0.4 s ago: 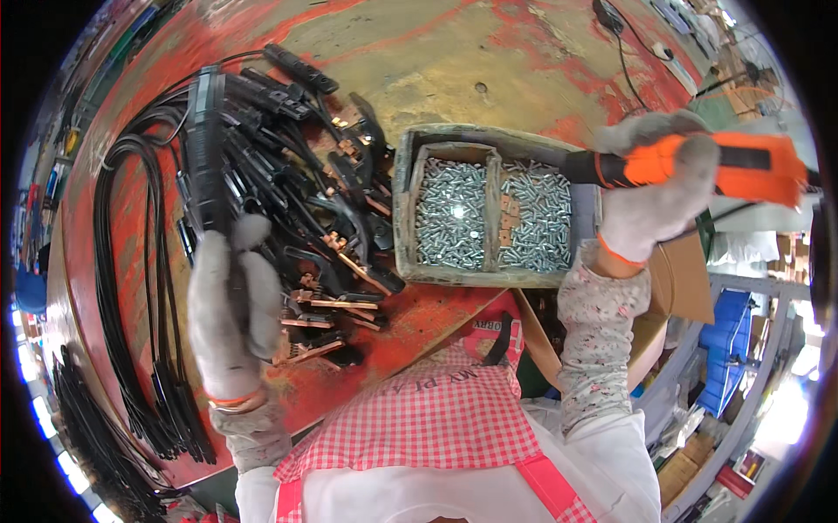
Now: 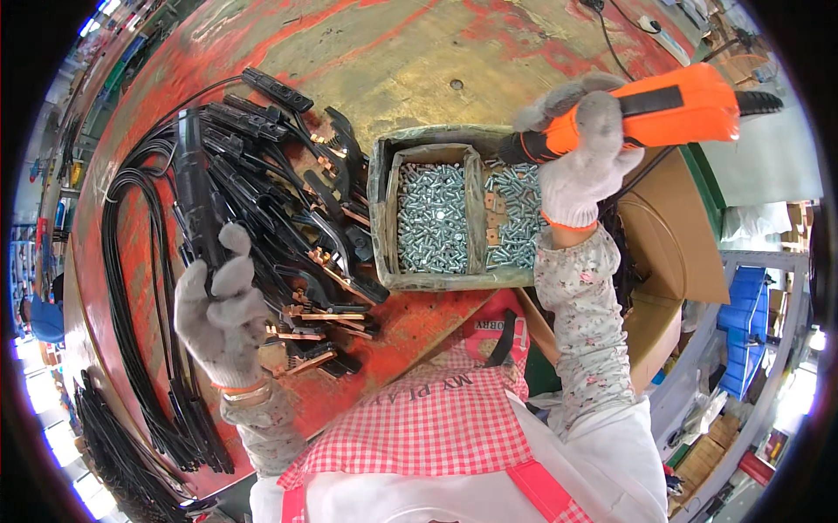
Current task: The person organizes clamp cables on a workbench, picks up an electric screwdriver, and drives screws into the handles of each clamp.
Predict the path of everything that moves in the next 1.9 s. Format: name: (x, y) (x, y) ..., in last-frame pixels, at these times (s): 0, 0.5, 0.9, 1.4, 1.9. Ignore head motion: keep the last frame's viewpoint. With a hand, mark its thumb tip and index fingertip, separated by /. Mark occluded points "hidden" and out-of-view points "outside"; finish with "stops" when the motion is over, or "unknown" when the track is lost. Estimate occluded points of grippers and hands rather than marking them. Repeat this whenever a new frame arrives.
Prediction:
orange and black electric screwdriver: (626, 118) (632, 186) (332, 232) (404, 214) (302, 274)
black clamp with cable: (199, 203) (276, 248) (271, 243) (271, 240) (282, 237)
small silver screw: hidden (378, 206) (244, 319) (271, 301) (240, 318)
left hand: (188, 250)/(220, 219) (305, 289)/(299, 273) (306, 291)/(302, 267) (307, 291)/(303, 262) (322, 286)/(307, 257)
right hand: (592, 96)/(586, 76) (786, 244)/(644, 87) (677, 259)/(220, 135) (749, 335)/(369, 49) outside/(173, 125)

